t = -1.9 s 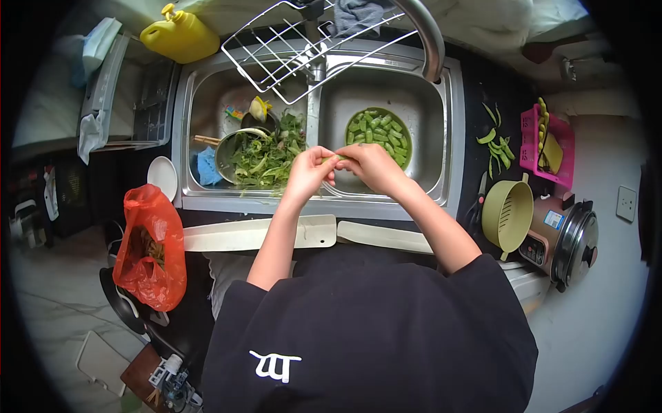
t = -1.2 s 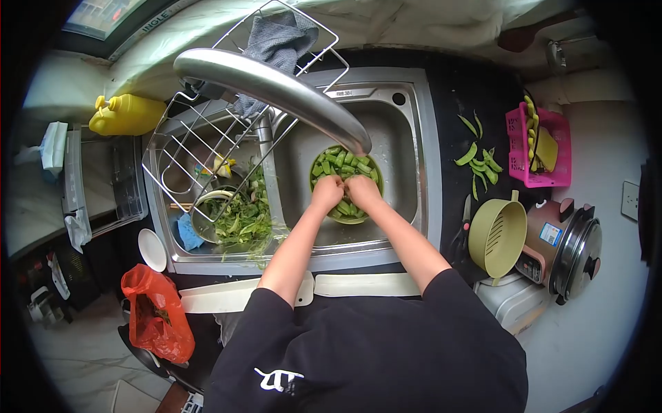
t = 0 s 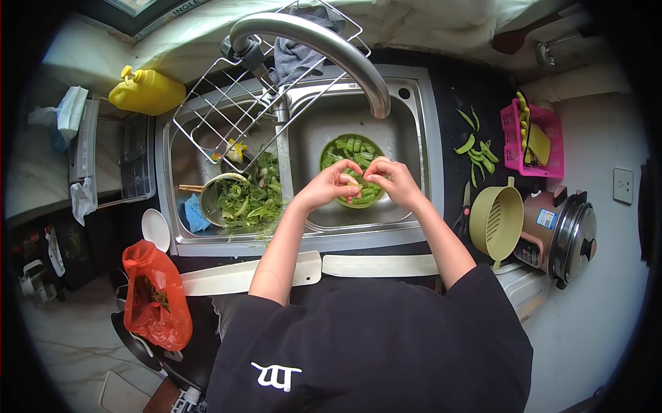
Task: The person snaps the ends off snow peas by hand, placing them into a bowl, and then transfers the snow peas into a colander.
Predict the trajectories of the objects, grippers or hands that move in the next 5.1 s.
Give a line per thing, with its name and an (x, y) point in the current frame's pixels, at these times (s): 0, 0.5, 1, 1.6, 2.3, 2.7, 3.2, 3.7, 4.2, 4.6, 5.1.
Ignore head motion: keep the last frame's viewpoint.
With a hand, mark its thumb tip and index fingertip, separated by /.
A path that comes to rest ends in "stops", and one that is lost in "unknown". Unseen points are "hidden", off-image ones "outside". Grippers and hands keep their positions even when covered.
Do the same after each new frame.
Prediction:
green snow pea pod: (467, 146) (467, 146) (467, 146) (467, 146) (401, 164) (359, 196) (362, 200) (324, 183) (315, 189) (314, 207) (343, 210)
left hand: (359, 188)/(361, 177) (349, 183)/(347, 167) (350, 191)/(350, 167) (351, 200)/(350, 177) (376, 196)/(368, 169) (355, 199)/(355, 194) (356, 208)/(353, 202) (318, 189)/(322, 177) (310, 194)/(310, 182) (316, 205)/(312, 190) (341, 222)/(342, 215)
right hand: (368, 178)/(367, 176) (352, 177)/(353, 174) (357, 161)/(361, 157) (298, 193)/(294, 188) (416, 174)/(423, 159) (366, 201)/(370, 199) (365, 206)/(367, 208) (336, 230)/(340, 227) (343, 206)/(334, 193) (344, 213)/(350, 210) (352, 218)/(357, 217)

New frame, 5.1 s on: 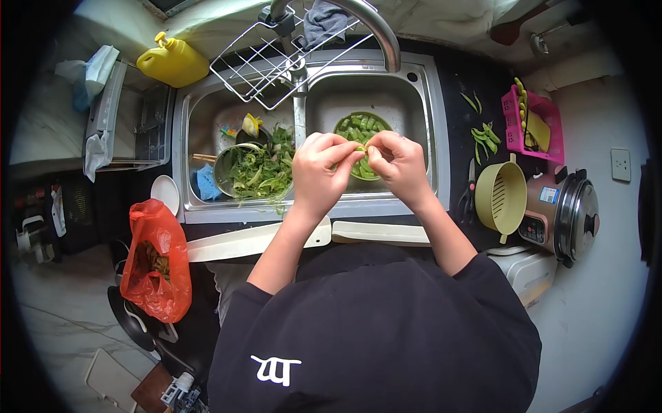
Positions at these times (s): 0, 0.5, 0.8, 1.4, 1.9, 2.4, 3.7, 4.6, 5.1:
green snow pea pod: (360, 150) (335, 144) (334, 157) (347, 175) (332, 149) (338, 146) hidden hidden hidden
green snow pea pod: (470, 101) (470, 101) (470, 101) (470, 101) (470, 101) (470, 101) (470, 101) (374, 154) (371, 157)
left hand: (359, 157)/(360, 149) (324, 137)/(321, 133) (331, 158)/(331, 153) (342, 176)/(339, 173) (345, 153)/(345, 152) (344, 146)/(346, 151) (374, 161)/(368, 141) (371, 157)/(372, 146) (367, 157)/(364, 152)
right hand: (369, 153)/(373, 154) (355, 154)/(351, 163) (341, 166)/(347, 156) (355, 185)/(360, 175) (367, 159)/(368, 149) (358, 149)/(358, 144) (444, 98)/(442, 95) (381, 153)/(381, 154) (376, 159)/(379, 153)

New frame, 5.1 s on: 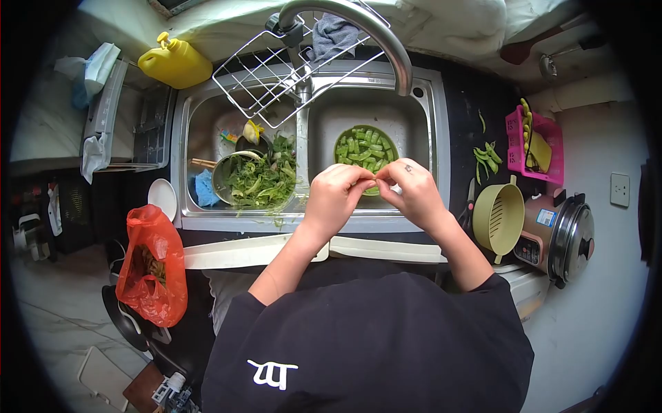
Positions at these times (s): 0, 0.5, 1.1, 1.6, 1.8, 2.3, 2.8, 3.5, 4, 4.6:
green snow pea pod: (374, 180) (372, 175) (343, 161) (352, 175) (358, 179) (363, 175) (324, 154) (322, 188) (336, 205) hidden
left hand: (370, 182)/(368, 177) (366, 180)/(366, 174) (330, 150)/(330, 136) (345, 180)/(349, 167) (355, 186)/(354, 176) (362, 180)/(360, 173) (308, 143)/(311, 137) (336, 198)/(324, 166) (339, 220)/(339, 208) (374, 182)/(372, 162)
right hand: (379, 184)/(383, 179) (377, 174)/(378, 174) (367, 181)/(363, 181) (367, 183)/(370, 179) (369, 185)/(370, 179) (371, 178)/(375, 174) (354, 183)/(350, 176) (367, 164)/(366, 158) (258, 205)/(255, 201) (485, 122)/(489, 121)

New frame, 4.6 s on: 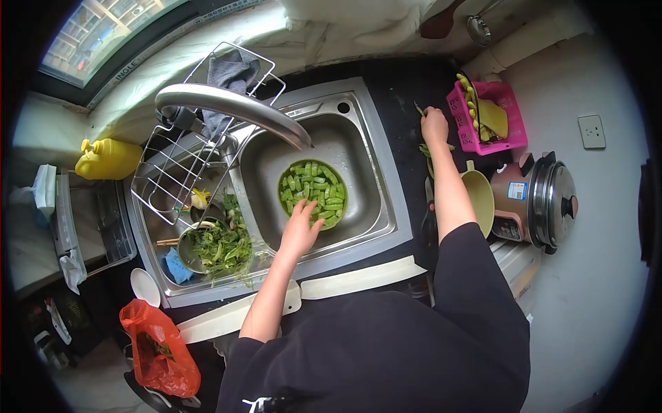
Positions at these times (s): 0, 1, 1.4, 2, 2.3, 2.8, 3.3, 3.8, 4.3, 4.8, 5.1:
green snow pea pod: (421, 110) (308, 245) (310, 252) (308, 243) (269, 235) (263, 263) (293, 262) (173, 322) (280, 206) hidden hidden
green snow pea pod: hidden hidden hidden hidden hidden hidden hidden hidden hidden (432, 133) (365, 164)
left hand: (321, 222)/(314, 202) (304, 244)/(304, 237) (308, 251)/(308, 245) (301, 239)/(301, 236) (271, 227)/(274, 220) (275, 242)/(269, 232) (295, 250)/(289, 251) (172, 314)/(163, 307) (279, 205)/(280, 202) (309, 213)/(307, 206) (308, 214)/(308, 209)
right hand: (424, 114)/(427, 110) (319, 242)/(319, 238) (319, 248)/(320, 243) (315, 232)/(315, 235) (306, 263)/(305, 259) (298, 250)/(299, 243) (310, 247)/(308, 245) (199, 308)/(194, 304) (354, 163)/(351, 156) (435, 137)/(437, 135) (371, 161)/(368, 175)

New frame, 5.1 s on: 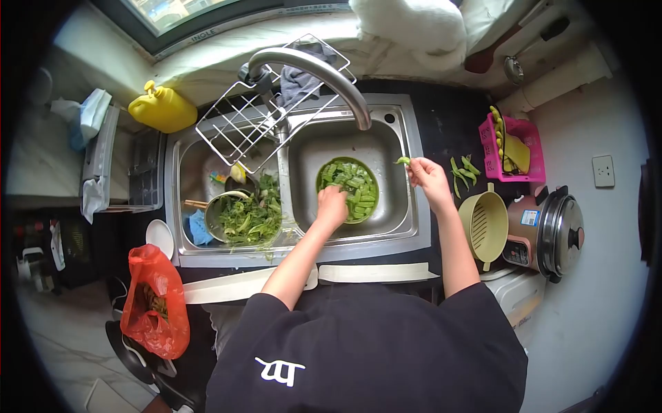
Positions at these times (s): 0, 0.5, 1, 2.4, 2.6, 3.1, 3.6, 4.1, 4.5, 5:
green snow pea pod: (405, 161) (359, 196) (358, 193) (244, 195) (206, 212) (336, 192) hidden hidden hidden hidden
green snow pea pod: hidden hidden hidden hidden hidden hidden (453, 159) (463, 158) (355, 197) (345, 212)
left hand: (342, 204)/(341, 200) (356, 200)/(357, 192) (354, 198)/(354, 191) (237, 200)/(239, 192) (201, 220)/(203, 205) (334, 193)/(338, 190) (343, 201)/(341, 201) (351, 211)/(351, 205) (354, 200)/(356, 202) (341, 216)/(338, 210)
right hand: (411, 159)/(406, 171) (366, 198)/(367, 197) (360, 193)/(361, 197) (272, 208)/(273, 205) (245, 228)/(242, 223) (421, 175)/(420, 170) (455, 164)/(458, 163) (465, 161)/(469, 157) (365, 203)/(361, 198) (351, 217)/(356, 212)

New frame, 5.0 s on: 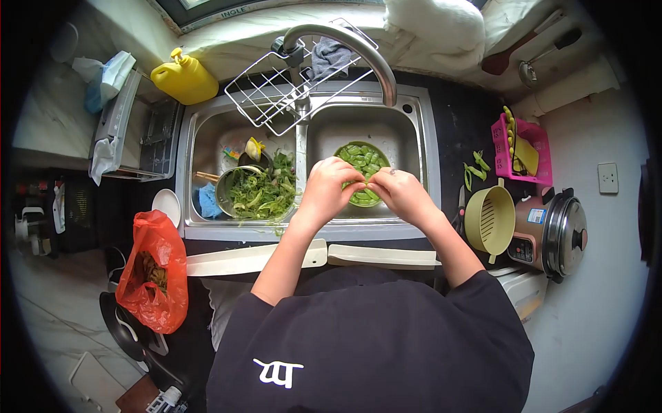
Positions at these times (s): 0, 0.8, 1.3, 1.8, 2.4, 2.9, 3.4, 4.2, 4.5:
green snow pea pod: (365, 184) (335, 153) (348, 176) (275, 157) (325, 141) hidden hidden hidden hidden
green snow pea pod: (481, 161) (481, 161) (481, 161) (481, 161) (481, 161) (481, 161) (485, 152) (369, 176) (369, 182)
left hand: (362, 187)/(359, 181) (329, 150)/(329, 147) (343, 177)/(344, 168) (266, 156)/(268, 155) (324, 142)/(325, 136) (358, 181)/(359, 182) (366, 181)/(370, 174) (362, 180)/(363, 170) (368, 185)/(369, 178)
right hand: (371, 188)/(376, 185) (353, 196)/(347, 192) (354, 177)/(356, 174) (289, 201)/(289, 197) (315, 189)/(316, 188) (486, 166)/(487, 161) (487, 154)/(490, 150) (375, 180)/(378, 175) (371, 186)/(376, 185)

